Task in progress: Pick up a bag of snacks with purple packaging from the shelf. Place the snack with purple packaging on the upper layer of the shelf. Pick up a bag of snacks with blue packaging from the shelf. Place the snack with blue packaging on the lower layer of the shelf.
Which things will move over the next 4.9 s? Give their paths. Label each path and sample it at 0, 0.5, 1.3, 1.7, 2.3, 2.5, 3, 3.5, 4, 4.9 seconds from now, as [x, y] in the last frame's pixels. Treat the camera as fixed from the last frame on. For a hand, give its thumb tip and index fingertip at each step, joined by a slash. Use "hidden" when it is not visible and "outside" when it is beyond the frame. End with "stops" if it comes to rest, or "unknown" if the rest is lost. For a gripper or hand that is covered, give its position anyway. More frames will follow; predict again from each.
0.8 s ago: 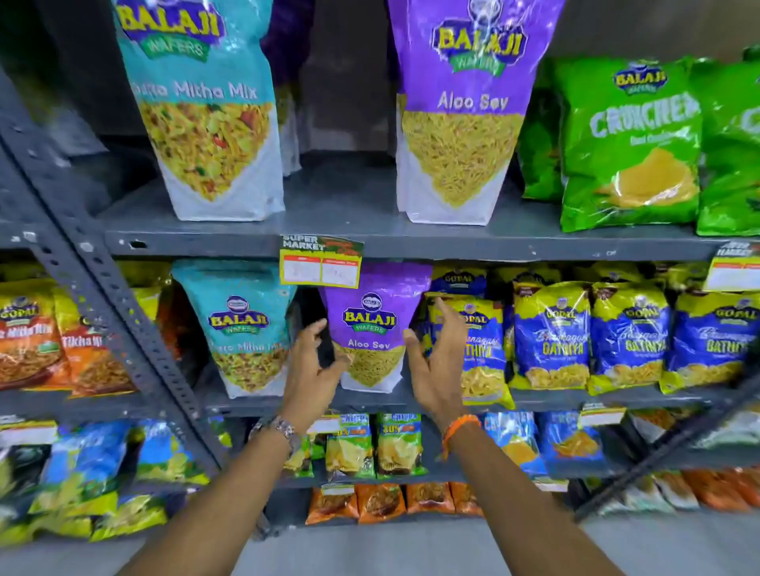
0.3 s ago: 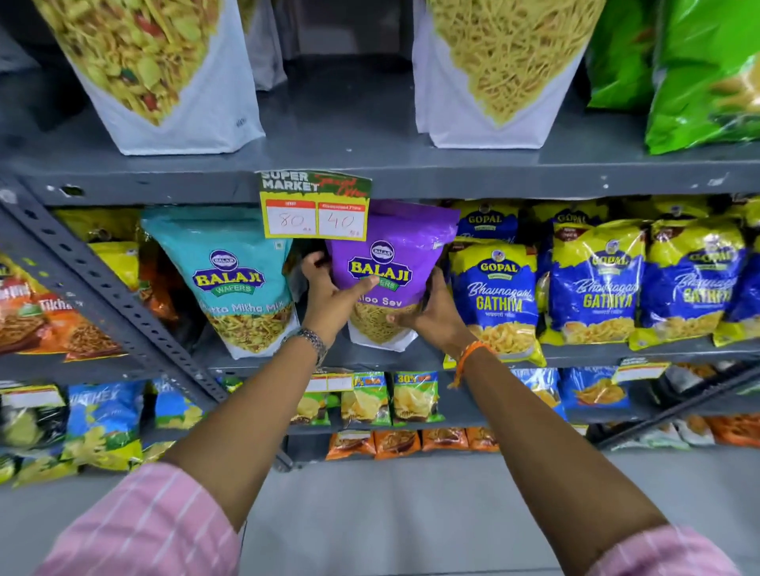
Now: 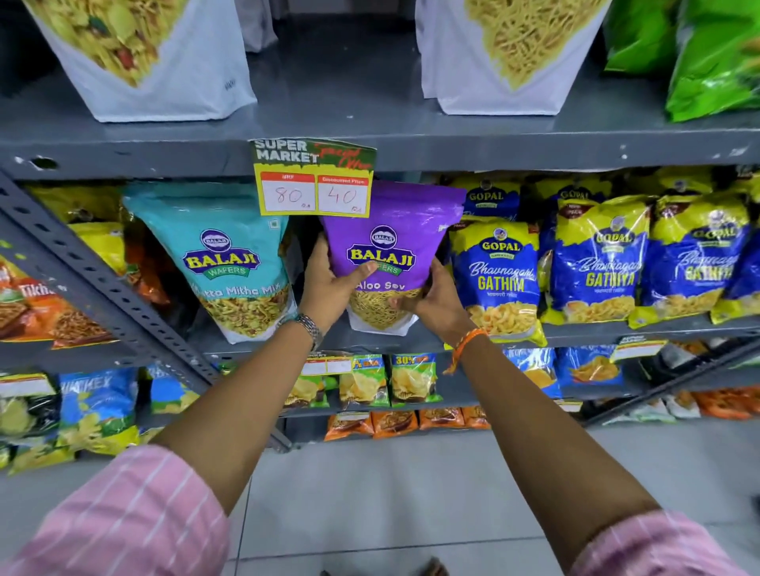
purple Balaji Aloo Sev bag: [382, 265] [392, 337] outside outside outside outside stops
teal Balaji Khatta Mitha Mix bag: [125, 12] [125, 12] [125, 12] [125, 12] [125, 12] [125, 12] outside outside outside [323, 339]
left hand: [372, 268]/[346, 236] [386, 338]/[347, 302] outside outside outside outside outside outside unknown
right hand: [389, 304]/[407, 262] [403, 372]/[413, 322] [349, 30]/outside outside outside outside [148, 95]/[171, 22] [29, 35]/outside outside [350, 397]/[362, 348]

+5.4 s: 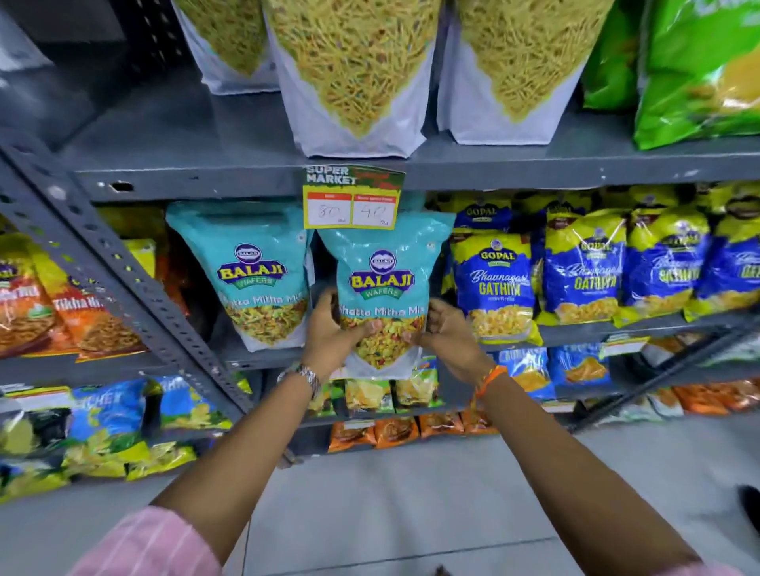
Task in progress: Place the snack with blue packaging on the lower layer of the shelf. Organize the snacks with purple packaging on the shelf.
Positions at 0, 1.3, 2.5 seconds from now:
purple Balaji Aloo Sev bag: [359, 18] [359, 18] outside
left hand: [384, 324]/[348, 293] [313, 213]/[291, 184] [168, 52]/[162, 22]
right hand: [405, 338]/[410, 307] [448, 167]/[481, 126] [211, 82]/[245, 1]

